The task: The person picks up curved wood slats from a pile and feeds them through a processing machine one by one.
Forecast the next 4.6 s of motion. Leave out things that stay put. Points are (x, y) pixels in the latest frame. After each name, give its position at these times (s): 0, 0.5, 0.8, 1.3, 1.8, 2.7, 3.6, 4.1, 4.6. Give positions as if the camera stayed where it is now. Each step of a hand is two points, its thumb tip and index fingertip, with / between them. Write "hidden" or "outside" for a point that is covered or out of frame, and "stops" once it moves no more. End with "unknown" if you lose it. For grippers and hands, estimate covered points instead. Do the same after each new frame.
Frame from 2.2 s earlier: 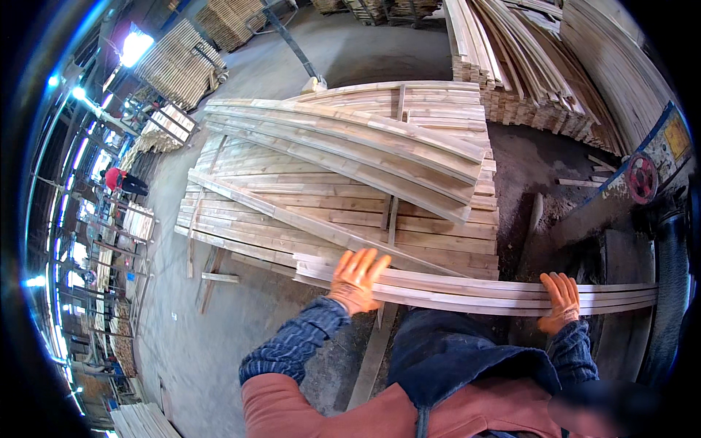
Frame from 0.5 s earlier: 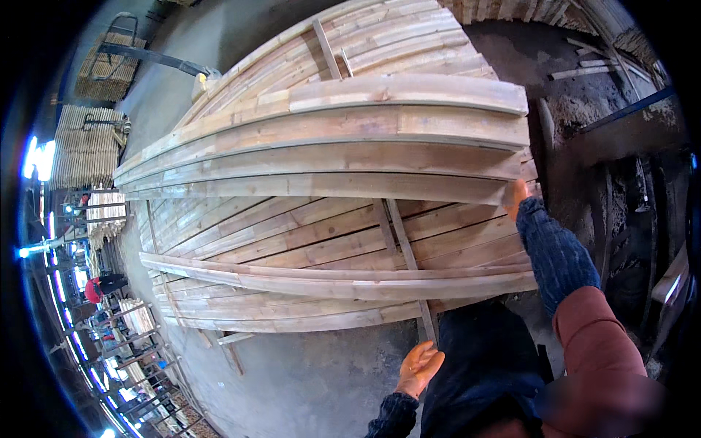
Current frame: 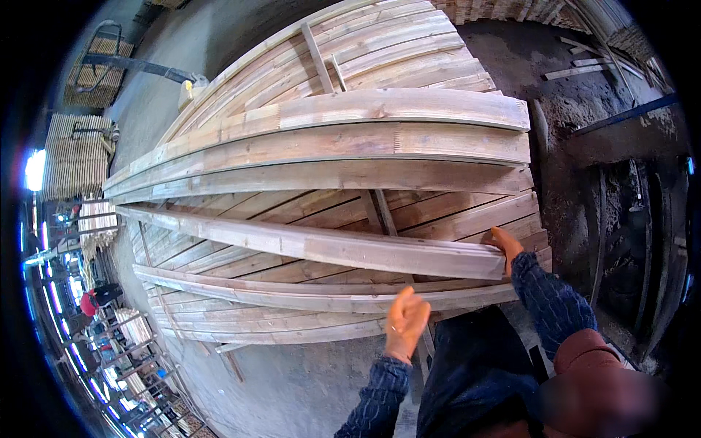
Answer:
bundle of pale wood slats: (318, 175) (323, 198) (305, 212) (295, 231) (269, 317) (549, 346) (640, 348) (584, 397) (540, 419)
bundle of pale wood slats: (301, 242) (330, 282) stops
left hand: (423, 306)/(410, 290) (341, 198)/(344, 200) (338, 197)/(347, 202) (336, 228)/(343, 225) (494, 356)/(491, 336) (349, 321)/(355, 277) (546, 378)/(559, 345) (431, 407)/(430, 390) (542, 391)/(555, 356)
right hand: (501, 220)/(491, 224) (498, 177)/(489, 179) (512, 195)/(503, 194) (494, 233)/(496, 231) (376, 331)/(358, 286) (583, 352)/(591, 319) (621, 327)/(633, 310) (651, 294)/(664, 274) (608, 347)/(605, 344)

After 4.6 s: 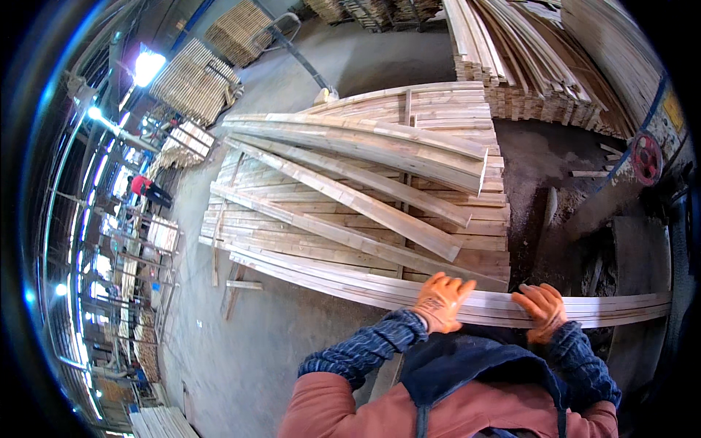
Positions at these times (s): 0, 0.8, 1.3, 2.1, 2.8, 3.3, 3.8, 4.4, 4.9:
bundle of pale wood slats: (438, 301) (459, 293) (482, 287) (589, 264) hidden hidden hidden hidden hidden
bundle of pale wood slats: (345, 195) (345, 195) (345, 195) (344, 184) (354, 190) (326, 198) (313, 186) (393, 221) (522, 283)
left hand: (456, 324)/(467, 281) (441, 309)/(452, 264) (399, 294)/(402, 253) (411, 252)/(407, 247) (392, 241)/(390, 219) (392, 253)/(392, 249) (381, 253)/(385, 240) (345, 229)/(354, 208) (367, 249)/(378, 225)
right hand: (533, 327)/(518, 296) (530, 314)/(514, 277) (568, 301)/(565, 264) (431, 264)/(428, 235) (423, 244)/(436, 230) (373, 232)/(381, 227) (406, 265)/(407, 230) (525, 313)/(519, 274) (574, 333)/(586, 284)

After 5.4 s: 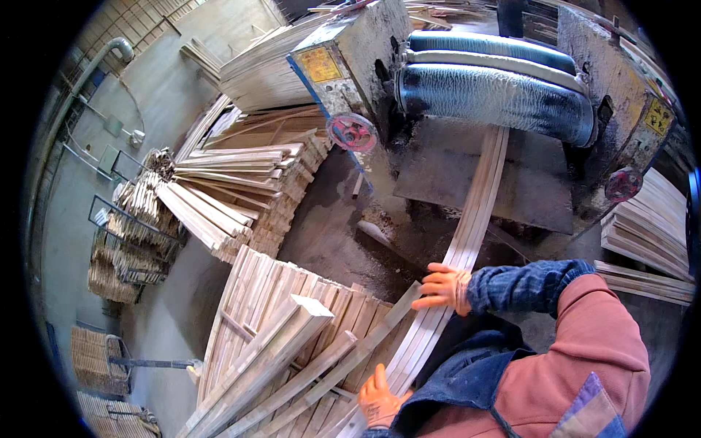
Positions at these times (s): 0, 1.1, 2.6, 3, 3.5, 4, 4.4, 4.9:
bundle of pale wood slats: (438, 307) (422, 363) (415, 334) (441, 305) (441, 305) hidden hidden hidden
long thin wood slat: (340, 372) (340, 372) (340, 372) (340, 372) (313, 400) (314, 431) outside outside
left hand: (407, 390)/(377, 371) (426, 394)/(390, 377) (403, 404)/(360, 390) (369, 380)/(355, 372) (378, 398)/(374, 397) (325, 409)/(331, 411) (321, 431)/(326, 434) outside
right hand: (457, 302)/(413, 304) (454, 329)/(409, 342) (458, 262)/(417, 250) (380, 307)/(364, 300) (400, 326)/(386, 312) (434, 311)/(430, 306) (488, 248)/(490, 250) (461, 290)/(462, 283)

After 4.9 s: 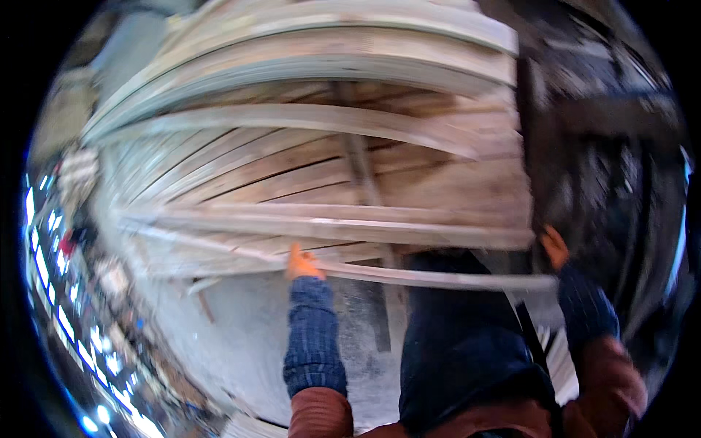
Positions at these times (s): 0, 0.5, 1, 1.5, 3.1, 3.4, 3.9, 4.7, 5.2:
bundle of pale wood slats: (318, 222) (318, 222) (355, 227) (322, 216) (285, 221) (297, 220) (278, 250) (238, 277) (329, 267)
long thin wood slat: (329, 269) (364, 264) (356, 247) (330, 226) (290, 235) (300, 233) (279, 263) (244, 292) (331, 282)
left hand: (290, 250)/(295, 256) (265, 238)/(280, 241) (273, 235)/(291, 223) (302, 217)/(302, 222) (307, 233)/(324, 224) (306, 231)/(324, 215) (311, 264)/(329, 242) (423, 332)/(419, 304) (276, 268)/(298, 248)
right hand: (543, 231)/(543, 224) (519, 229)/(521, 218) (505, 215)/(504, 211) (440, 165)/(437, 125) (475, 243)/(471, 204) (413, 213)/(417, 187) (392, 273)/(393, 234) (485, 320)/(447, 247) (562, 306)/(548, 263)

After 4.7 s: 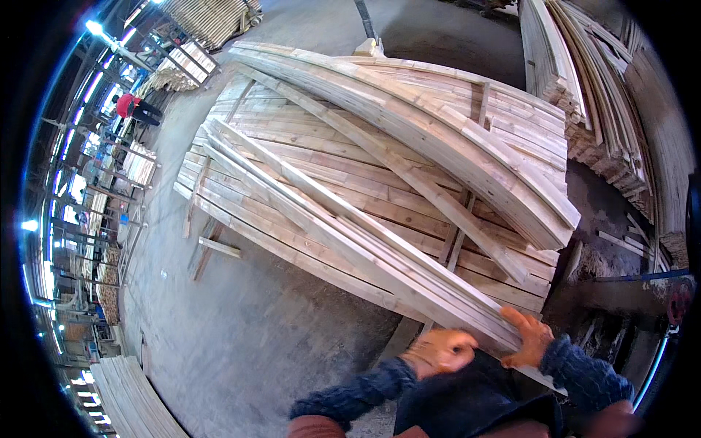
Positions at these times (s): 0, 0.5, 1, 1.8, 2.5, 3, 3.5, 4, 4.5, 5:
bundle of pale wood slats: (367, 252) (405, 294) (398, 291) (418, 244) (389, 214) (372, 200) (389, 227) (404, 245) (435, 215) (428, 203)
long thin wood slat: (359, 265) (415, 302) (405, 299) hidden hidden hidden hidden hidden (392, 213) (392, 213)
short broken wood slat piece: hidden hidden hidden (259, 175) (259, 175) (259, 173) (281, 191) (295, 204) stops
left hand: (467, 357)/(471, 339) (378, 270)/(394, 270) (369, 284)/(404, 270) (445, 262)/(443, 260) (345, 320)/(342, 316) (299, 225)/(301, 207) (327, 243)/(338, 226) (337, 199)/(346, 180) (342, 161)/(364, 142) (332, 234)/(345, 217)
right hand: (505, 366)/(505, 310) (540, 397)/(544, 357) (542, 387)/(545, 359) (567, 376)/(555, 339) (507, 327)/(508, 286) (492, 316)/(503, 274) (415, 264)/(422, 221) (464, 304)/(473, 258) (489, 269)/(487, 223) (497, 266)/(496, 227)

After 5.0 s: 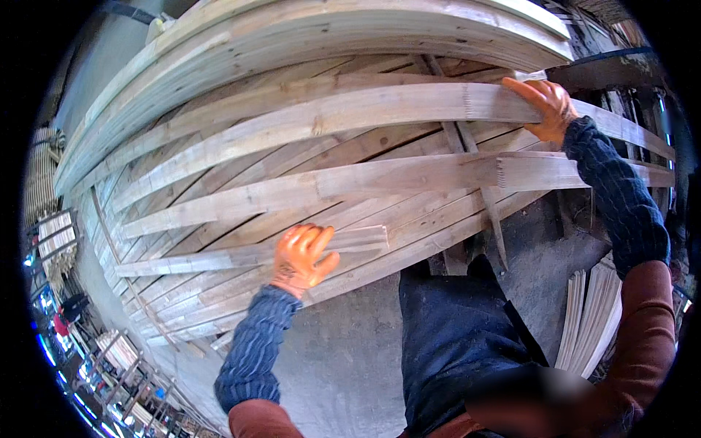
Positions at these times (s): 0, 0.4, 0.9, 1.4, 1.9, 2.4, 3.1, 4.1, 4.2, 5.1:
bundle of pale wood slats: (367, 107) (394, 107) (394, 107) (394, 107) (394, 107) (394, 107) (394, 107) (442, 103) (460, 105) (394, 172)
long thin wood slat: (405, 173) (405, 173) (405, 173) (405, 173) (504, 171) (499, 171) (491, 172) (504, 168) (504, 168) (434, 189)
short broken wood slat piece: (252, 256) (250, 255) (221, 270) (256, 206) (303, 196) (306, 192) (305, 193) (342, 185) (342, 185) (253, 212)
left hand: (327, 249)/(323, 218) (322, 261)/(311, 227) (388, 259)/(390, 222) (379, 199)/(388, 159) (373, 202)/(381, 162) (374, 201)/(379, 161) (371, 199)/(380, 162) (285, 152)/(289, 101) (276, 153)/(279, 105) (251, 224)/(222, 205)
right hand: (531, 122)/(505, 81) (453, 261)/(431, 221) (440, 252)/(412, 211) (480, 192)/(468, 134) (519, 189)/(511, 143) (519, 190)/(507, 143) (518, 191)/(506, 142) (560, 131)/(536, 82) (566, 134)/(547, 81) (557, 207)/(529, 150)

